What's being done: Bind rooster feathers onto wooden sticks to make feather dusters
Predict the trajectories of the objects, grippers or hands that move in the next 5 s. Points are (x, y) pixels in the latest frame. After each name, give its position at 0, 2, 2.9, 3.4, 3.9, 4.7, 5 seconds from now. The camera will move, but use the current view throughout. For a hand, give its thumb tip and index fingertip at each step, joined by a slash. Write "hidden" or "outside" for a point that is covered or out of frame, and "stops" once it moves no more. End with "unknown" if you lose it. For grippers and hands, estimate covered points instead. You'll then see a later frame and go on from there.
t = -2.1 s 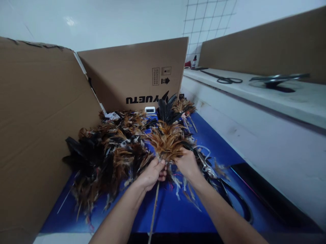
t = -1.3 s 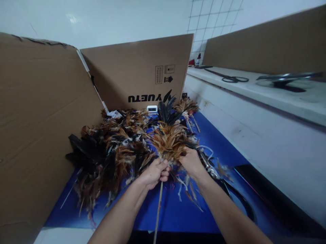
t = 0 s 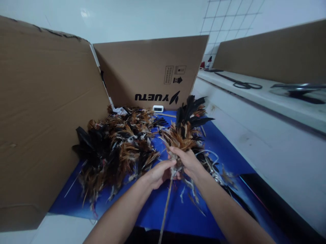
feather duster on a wooden stick: (180, 144) (179, 147) (170, 148) (169, 146) (169, 145) (169, 141) (170, 145)
small brown feather tuft: hidden hidden hidden hidden (134, 148) (144, 154) (143, 158)
left hand: (178, 161)/(179, 164) (181, 173)/(182, 175) (176, 161)/(168, 166) unknown

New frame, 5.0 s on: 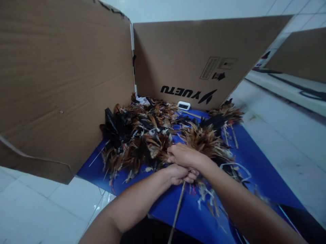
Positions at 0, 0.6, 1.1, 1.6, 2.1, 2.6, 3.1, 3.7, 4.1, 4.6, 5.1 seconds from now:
feather duster on a wooden stick: (198, 146) (196, 150) (198, 150) (199, 150) (200, 150) (200, 147) (200, 145) (198, 155) stops
small brown feather tuft: (164, 152) (193, 144) (200, 153) hidden hidden hidden hidden hidden hidden hidden hidden
brown feather tuft with pale base: hidden hidden hidden hidden hidden hidden (156, 146) (183, 148) (188, 154) (190, 157) (192, 159)
left hand: (198, 171)/(195, 170) (206, 165)/(195, 168) (200, 164)/(198, 167) (203, 168)/(202, 172) (206, 168)/(201, 171) unknown
right hand: (172, 159)/(172, 159) (198, 141)/(201, 144) (196, 155)/(213, 161) (197, 158)/(212, 164) (195, 160)/(213, 167) unknown

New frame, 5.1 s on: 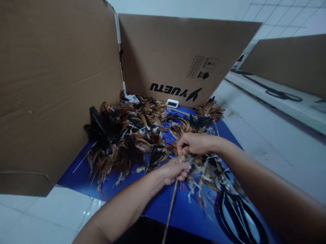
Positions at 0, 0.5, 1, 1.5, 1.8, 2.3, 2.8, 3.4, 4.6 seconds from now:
feather duster on a wooden stick: (185, 150) (185, 152) (187, 151) (187, 148) (189, 148) (191, 146) (197, 149) stops
left hand: (197, 168)/(185, 167) (197, 167)/(185, 166) (195, 167)/(187, 166) (195, 162)/(188, 166) (196, 162)/(193, 169) (195, 166)/(190, 166) (187, 161)/(196, 166) (198, 168)/(193, 171) (198, 169)/(192, 170)
right hand: (187, 153)/(182, 157) (187, 153)/(181, 158) (183, 156)/(179, 157) (201, 165)/(199, 167) (181, 161)/(184, 169) (179, 149)/(179, 149) unknown

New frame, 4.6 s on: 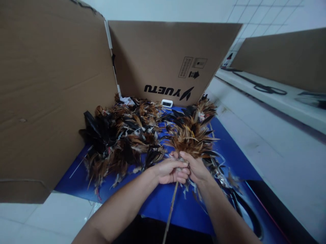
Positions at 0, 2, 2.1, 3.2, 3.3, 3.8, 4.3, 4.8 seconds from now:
feather duster on a wooden stick: (186, 145) (179, 145) (180, 145) (182, 146) (182, 145) (185, 146) (185, 148) (187, 149)
small brown feather tuft: hidden (132, 143) (133, 141) (184, 160) (183, 158) (186, 154) hidden hidden
left hand: (190, 165)/(185, 167) (180, 155)/(176, 161) unknown
right hand: (179, 152)/(176, 155) (141, 150)/(139, 153) (142, 147)/(141, 149) (189, 162)/(182, 164) (188, 160)/(182, 161) (190, 156)/(184, 158) (187, 157)/(185, 159) (191, 143)/(187, 141)

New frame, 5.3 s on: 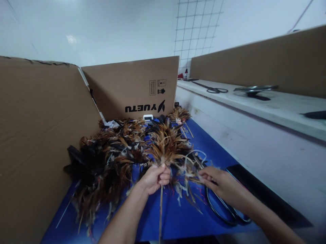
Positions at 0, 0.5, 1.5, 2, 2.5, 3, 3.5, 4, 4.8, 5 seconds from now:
white binding string: (196, 154) (196, 154) hidden hidden (178, 176) (166, 173) (163, 168) stops
right hand: (201, 177)/(198, 177) (211, 191)/(207, 186) unknown

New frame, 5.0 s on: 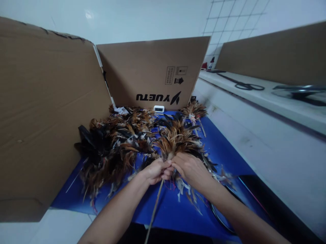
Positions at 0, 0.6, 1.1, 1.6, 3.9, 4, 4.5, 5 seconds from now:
feather duster on a wooden stick: (171, 147) (170, 149) (171, 150) (169, 148) (195, 164) (188, 158) (189, 164) (197, 187)
white binding string: (171, 162) (183, 164) (182, 162) (183, 169) (202, 211) (200, 217) (204, 215) hidden
left hand: (174, 162)/(168, 166) (173, 161)/(167, 164) (175, 164)/(167, 167) (173, 161)/(167, 164) (190, 183)/(175, 184) (186, 173)/(172, 174) (182, 179)/(181, 175) (177, 198)/(183, 192)
right hand: (175, 162)/(175, 167) (193, 160)/(191, 163) (185, 139)/(185, 136) (199, 157)/(194, 153) (180, 177)/(178, 179) (184, 179)/(184, 184) (192, 188)/(196, 202) (184, 174)/(187, 178)

